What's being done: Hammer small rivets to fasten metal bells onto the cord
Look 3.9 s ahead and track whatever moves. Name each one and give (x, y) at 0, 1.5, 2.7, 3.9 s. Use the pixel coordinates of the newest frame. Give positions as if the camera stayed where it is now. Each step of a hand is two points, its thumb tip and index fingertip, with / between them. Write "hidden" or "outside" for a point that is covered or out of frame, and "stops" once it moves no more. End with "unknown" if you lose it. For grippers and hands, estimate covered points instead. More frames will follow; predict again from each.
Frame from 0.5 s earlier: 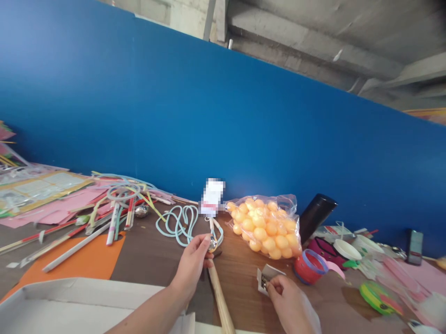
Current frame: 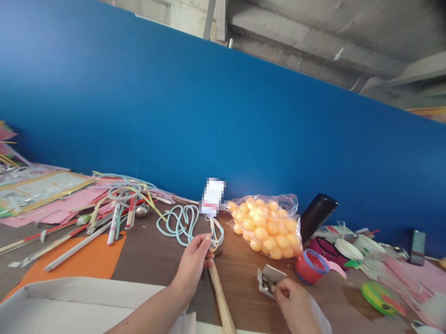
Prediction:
shiny metal bell: (213, 244) (212, 242) (218, 248) (221, 251)
small metal rivet: (273, 289) (218, 253) (223, 254) (225, 253)
left hand: (211, 237)/(213, 238) (209, 234)/(212, 242) (216, 238)/(217, 244) (220, 240)/(217, 252)
right hand: (276, 285)/(276, 298) (223, 251)/(219, 258) (228, 254)/(226, 255) (228, 254)/(227, 258)

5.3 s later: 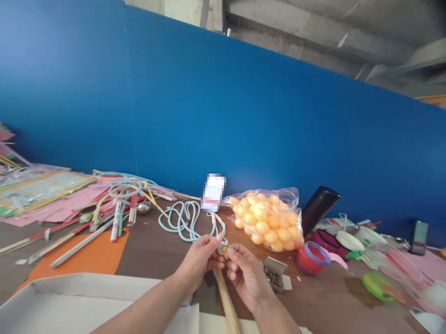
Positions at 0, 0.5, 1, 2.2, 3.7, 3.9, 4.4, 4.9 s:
wooden-handled hammer: (224, 294) (224, 294) (224, 294) (240, 264) (234, 267) (237, 267) (233, 269) (232, 269)
shiny metal bell: (223, 246) (223, 247) (223, 249) (214, 235) stops
left hand: (221, 236)/(220, 247) (221, 236)/(220, 247) (223, 239)/(221, 249) (212, 230)/(213, 224) (212, 232)/(212, 228) stops
right hand: (230, 248)/(230, 253) (230, 248)/(231, 249) (229, 249)/(231, 249) (237, 270)/(239, 269) (236, 274)/(235, 256) (239, 273)/(237, 255) (236, 275)/(235, 256) (235, 275)/(235, 257)

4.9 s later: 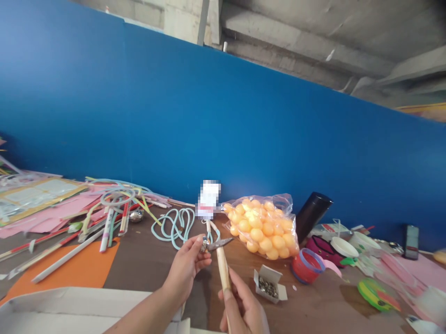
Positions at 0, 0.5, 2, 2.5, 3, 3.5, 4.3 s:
wooden-handled hammer: (225, 279) (227, 277) (228, 278) (229, 278) (220, 288) (216, 292) (216, 291)
right hand: (229, 285)/(229, 267) (228, 286)/(230, 267) (229, 286)/(231, 268) (229, 286)/(231, 268) (216, 296)/(218, 278) (213, 303)/(215, 283) (215, 303)/(218, 280)

